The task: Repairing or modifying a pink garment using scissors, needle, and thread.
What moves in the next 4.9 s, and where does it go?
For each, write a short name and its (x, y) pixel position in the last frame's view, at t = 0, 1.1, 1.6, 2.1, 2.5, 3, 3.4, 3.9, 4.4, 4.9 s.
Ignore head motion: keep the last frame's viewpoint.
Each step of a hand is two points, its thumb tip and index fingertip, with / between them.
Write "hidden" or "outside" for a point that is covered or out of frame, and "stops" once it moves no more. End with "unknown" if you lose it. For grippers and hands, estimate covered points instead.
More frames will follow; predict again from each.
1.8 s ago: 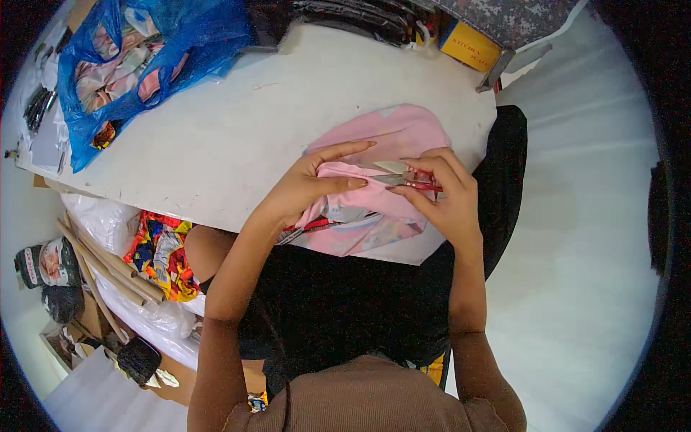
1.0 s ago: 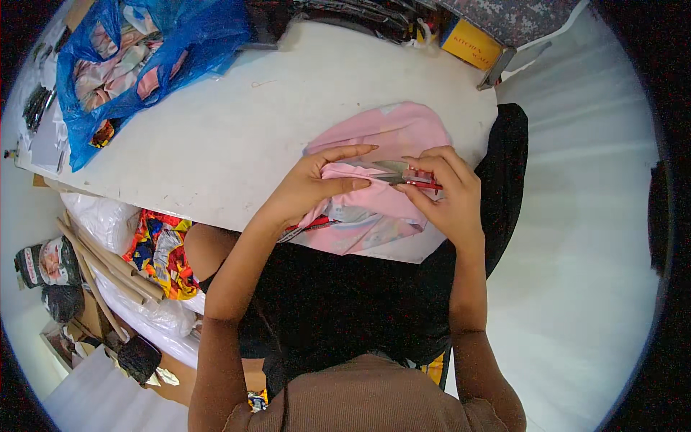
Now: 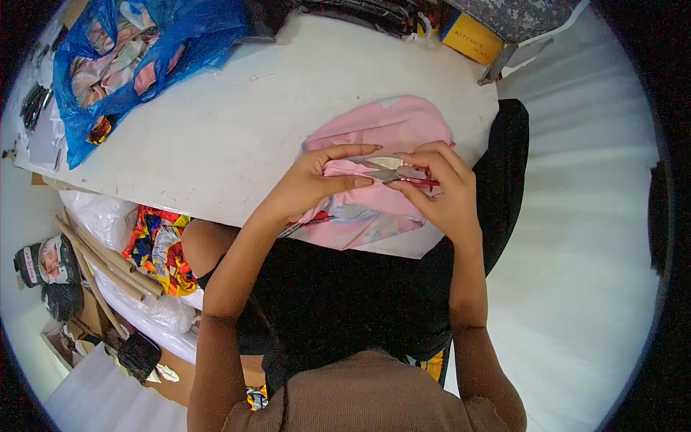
pink garment: (373, 190) (374, 176) (374, 175) (373, 171) (372, 176) (371, 178) (373, 174) (372, 170) (371, 174) (380, 171)
red-handled thread snips: (406, 175) (412, 189) (435, 178) (408, 190) (440, 176) (412, 185) (439, 161) (416, 175) (426, 182) (431, 183)
left hand: (365, 185)/(375, 152) (364, 192)/(378, 153) (367, 190)/(379, 152) (367, 193)/(379, 156) (367, 193)/(379, 154) (370, 194)/(381, 157) (363, 184)/(374, 153) (358, 182)/(369, 145) (345, 176)/(353, 142) (361, 172)/(366, 151)
right hand: (401, 183)/(410, 159) (380, 195)/(378, 174) (397, 168)/(399, 166) (379, 183)/(380, 177) (409, 161)/(412, 159) (401, 180)/(396, 168) (420, 157)/(422, 155) (392, 176)/(398, 166) (398, 188)/(406, 171) (404, 180)/(414, 166)

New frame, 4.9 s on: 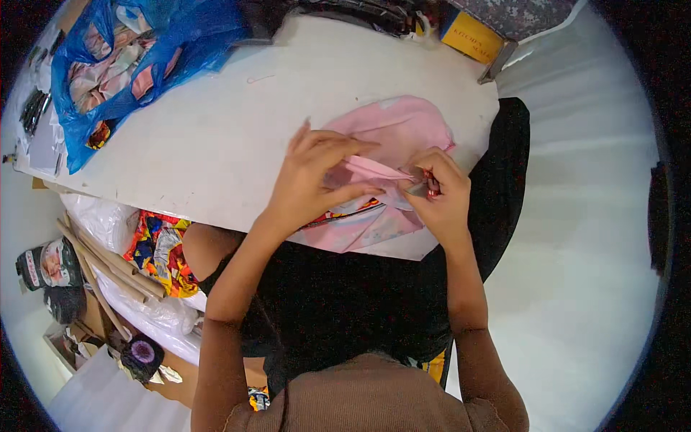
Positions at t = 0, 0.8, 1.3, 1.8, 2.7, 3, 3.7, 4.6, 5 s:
red-handled thread snips: (430, 185) (435, 213) (413, 228) (481, 212) (459, 181) (454, 170) (460, 172) (425, 220) (425, 220)
left hand: (359, 174)/(363, 153) (358, 188)/(369, 180) (365, 194)/(373, 183) (361, 182)/(359, 174) (362, 186)/(356, 185) (361, 178)/(366, 168) (350, 168)/(354, 159) (336, 176)/(346, 180) (338, 175)/(345, 182)
right hand: (403, 181)/(412, 167) (387, 205)/(400, 179) (381, 199)/(389, 186) (433, 186)/(445, 177) (435, 158)/(433, 159) (426, 161)/(432, 152) (437, 157)/(437, 154) (419, 190)/(418, 200) (418, 192)/(417, 201)

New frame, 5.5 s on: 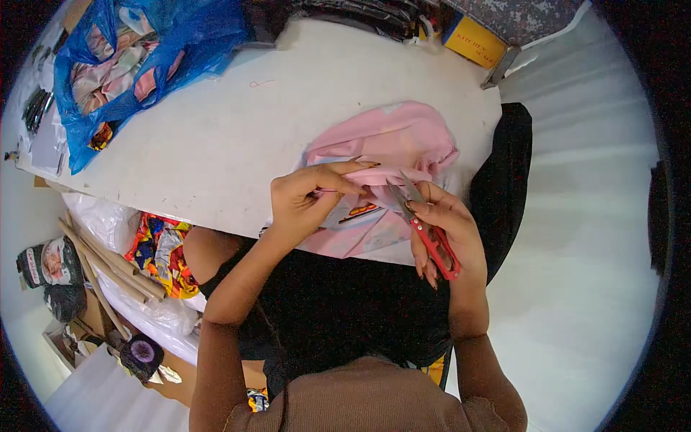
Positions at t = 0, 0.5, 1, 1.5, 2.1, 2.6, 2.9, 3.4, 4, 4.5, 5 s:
pink garment: (380, 175) (378, 177) (379, 181) (382, 181) (378, 190) (375, 187) (376, 180) (375, 180) (374, 181) (372, 180) (375, 171)
red-handled thread snips: (426, 230) (424, 231) (438, 202) (489, 205) (431, 199) (426, 205) (426, 238) (394, 241) (391, 235) (408, 237) (413, 226)
left hand: (341, 185)/(348, 190) (339, 189)/(347, 195) (342, 192)/(351, 197) (343, 186)/(351, 186) (358, 200)/(381, 172) (359, 201)/(374, 173) (353, 190)/(367, 166) (359, 191)/(366, 167) (360, 197)/(370, 170) (356, 192)/(367, 168) (361, 202)/(368, 181)
right hand: (419, 204)/(420, 211) (420, 202)/(419, 205) (402, 188)/(407, 179) (452, 196)/(455, 195) (412, 194)/(417, 175) (412, 177)/(418, 161) (414, 206)/(420, 202) (374, 221)/(390, 220) (373, 223)/(393, 219) (381, 228)/(394, 214) (374, 197)/(376, 177)

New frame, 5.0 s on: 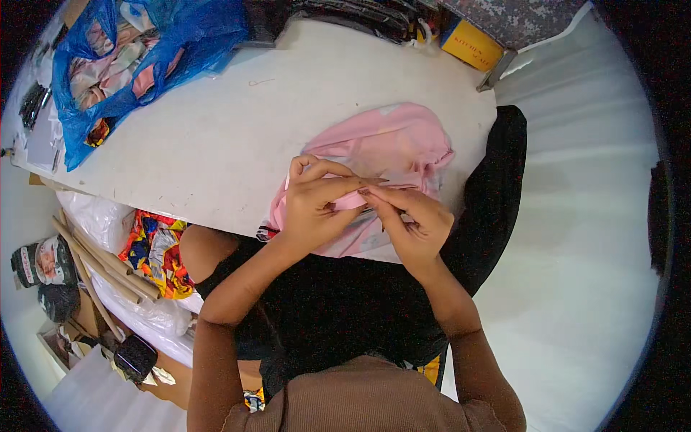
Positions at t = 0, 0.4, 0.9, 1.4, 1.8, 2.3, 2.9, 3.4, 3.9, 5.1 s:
pink garment: (376, 172) (370, 183) (370, 180) (371, 181) (372, 183) (372, 178) (377, 177) (377, 178) (377, 179) (377, 186)
red-handled thread snips: (412, 227) (412, 240) (432, 225) (366, 296) (435, 238) (416, 242) (401, 248) (399, 245) (417, 235) (434, 230)
left hand: (361, 202)/(368, 182) (357, 190)/(372, 173) (343, 155)/(350, 139) (337, 152)/(345, 140) (370, 200)/(378, 169) (365, 210)/(379, 189) (369, 199)/(380, 180) stops
right hand: (375, 197)/(377, 178) (411, 197)/(422, 179) (437, 185)/(441, 172) (375, 253)/(351, 253) (443, 213)/(408, 208) (420, 204)/(402, 220) (395, 221)/(382, 229) (395, 220)/(384, 227) (397, 227)/(394, 215) (402, 219)/(399, 224)

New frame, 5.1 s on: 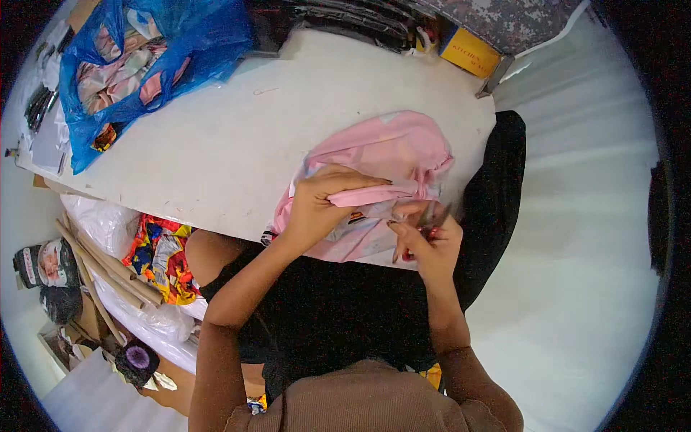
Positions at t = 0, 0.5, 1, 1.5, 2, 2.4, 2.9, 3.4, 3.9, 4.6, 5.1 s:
red-handled thread snips: (429, 230) (450, 224) (423, 227) (438, 231) (439, 234) (418, 228) (452, 239) (451, 232) (426, 227) (453, 230) (451, 233)
right hand: (397, 220)/(394, 225) (418, 203)/(419, 201) (394, 206)/(395, 198) (403, 217)/(407, 210) (402, 209)/(407, 209) (390, 202)/(393, 196) (426, 210)/(432, 200) (419, 216)/(420, 211) (397, 208)/(399, 201) (424, 211)/(422, 200) (414, 214)/(415, 205)

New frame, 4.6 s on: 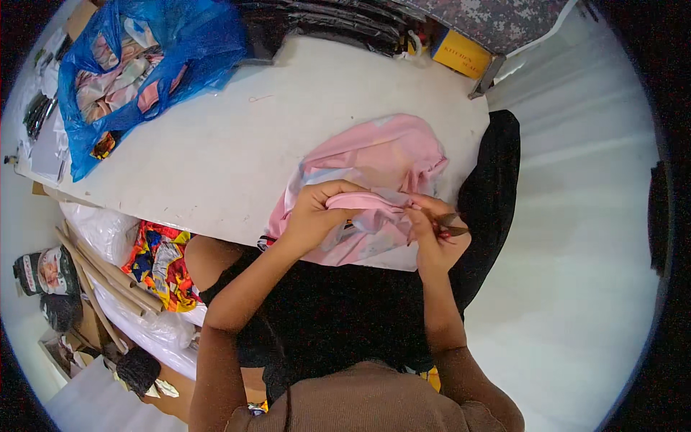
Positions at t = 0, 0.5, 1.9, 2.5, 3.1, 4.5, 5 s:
pink garment: (367, 189) (366, 190) (369, 187) (371, 191) (424, 197) (465, 235) (440, 244)
red-handled thread snips: (446, 227) (444, 230) (432, 220) (430, 235) (507, 179) (630, 214) (517, 185)
left hand: (355, 210)/(366, 194) (358, 212)/(367, 198) (360, 219)/(357, 214) (358, 226)/(359, 201) (431, 227)/(432, 179) (465, 14)/(438, 46) (526, 146)/(503, 137)
right hand: (417, 209)/(414, 199) (407, 213)/(408, 204) (398, 211)/(395, 202) (396, 234)/(403, 199) (475, 187)/(483, 190) (644, 183)/(632, 192) (498, 178)/(503, 157)

